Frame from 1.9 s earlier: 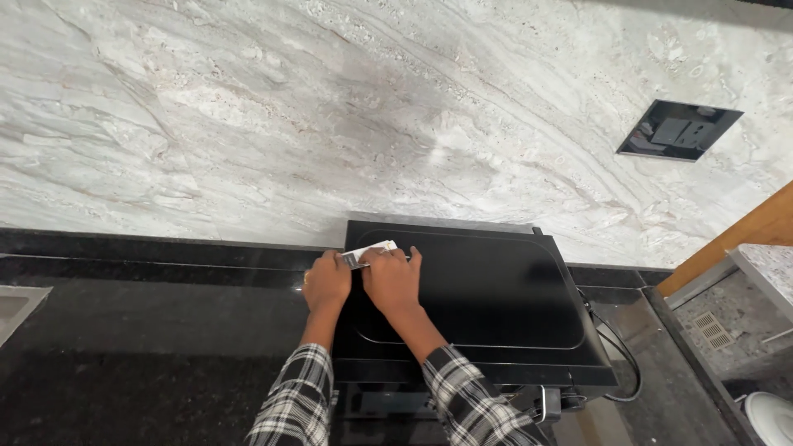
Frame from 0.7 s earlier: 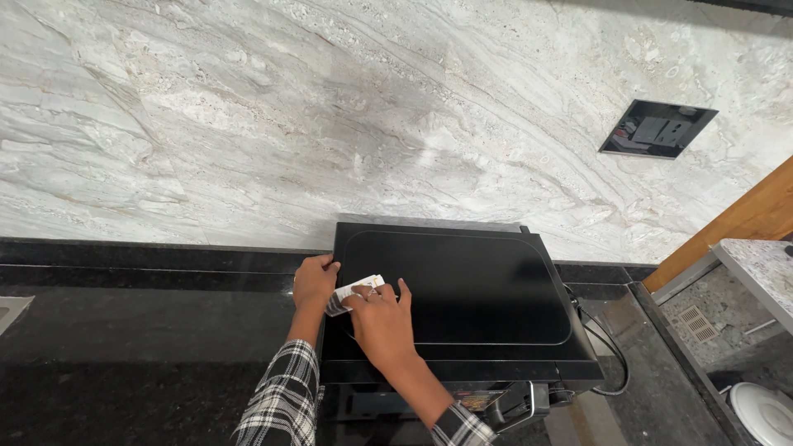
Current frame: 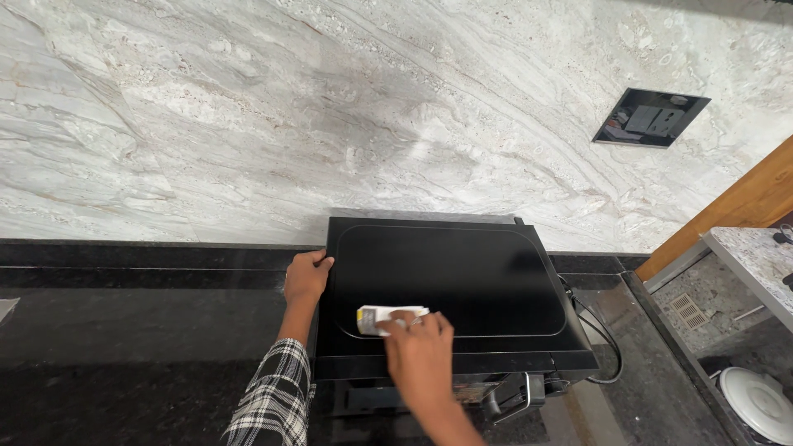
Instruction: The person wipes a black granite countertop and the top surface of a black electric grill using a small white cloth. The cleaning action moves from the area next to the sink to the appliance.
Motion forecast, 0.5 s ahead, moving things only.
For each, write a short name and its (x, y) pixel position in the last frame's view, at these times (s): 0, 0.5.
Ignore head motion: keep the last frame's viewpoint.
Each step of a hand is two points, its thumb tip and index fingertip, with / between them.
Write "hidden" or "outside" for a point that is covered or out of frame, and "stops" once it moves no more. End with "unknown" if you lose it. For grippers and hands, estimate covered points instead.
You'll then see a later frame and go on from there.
small white cloth with yellow and grey print: (390, 320) (357, 363)
right hand: (392, 337)/(383, 325) (364, 388)/(352, 373)

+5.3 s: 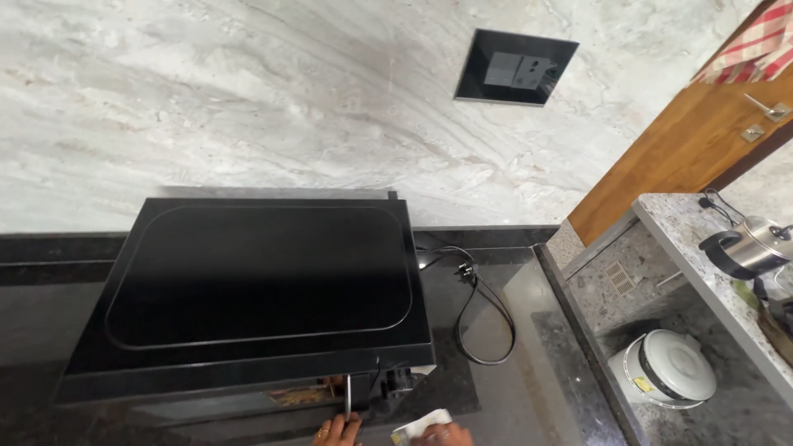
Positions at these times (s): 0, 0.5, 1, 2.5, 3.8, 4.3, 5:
small white cloth with yellow and grey print: hidden (444, 332) (432, 294) (435, 298) (433, 321) (427, 329) (431, 367)

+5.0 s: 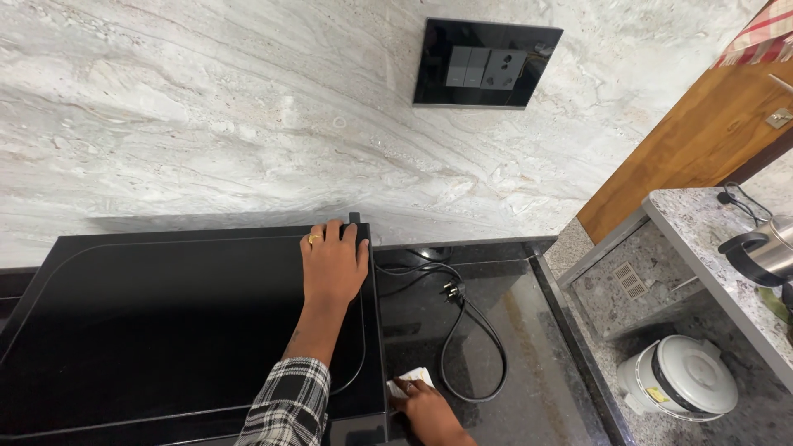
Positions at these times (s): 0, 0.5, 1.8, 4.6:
small white cloth with yellow and grey print: (410, 383) (407, 378) (436, 435) (446, 394)
left hand: (363, 244)/(350, 229) (364, 244)/(350, 229) (390, 318)/(359, 279) (412, 323)/(392, 287)
right hand: (410, 407)/(391, 395) (402, 403)/(388, 386) outside/(421, 433) (453, 410)/(446, 397)

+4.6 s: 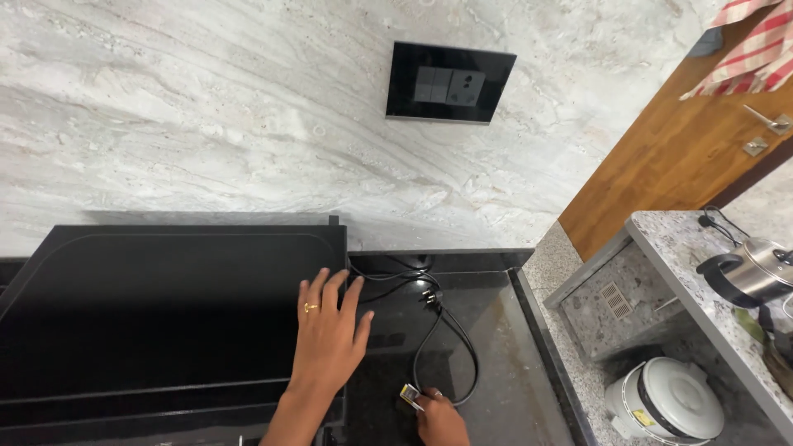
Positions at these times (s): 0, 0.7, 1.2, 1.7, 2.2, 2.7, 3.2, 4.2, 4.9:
small white cloth with yellow and grey print: (415, 398) (421, 371) (425, 352) (447, 291) (416, 328) (385, 290) (405, 282) (477, 278) (447, 283)
black power cord with plug: (434, 305) (434, 305) (434, 305) (434, 305) (403, 344) (406, 337) stops
left hand: (369, 321)/(352, 286) (538, 335)/(504, 284) (354, 276)/(340, 250) (353, 266)/(336, 242) (351, 268)/(335, 242) (351, 262)/(336, 237) (337, 259)/(321, 234) (338, 258)/(321, 235) (352, 257)/(336, 232)

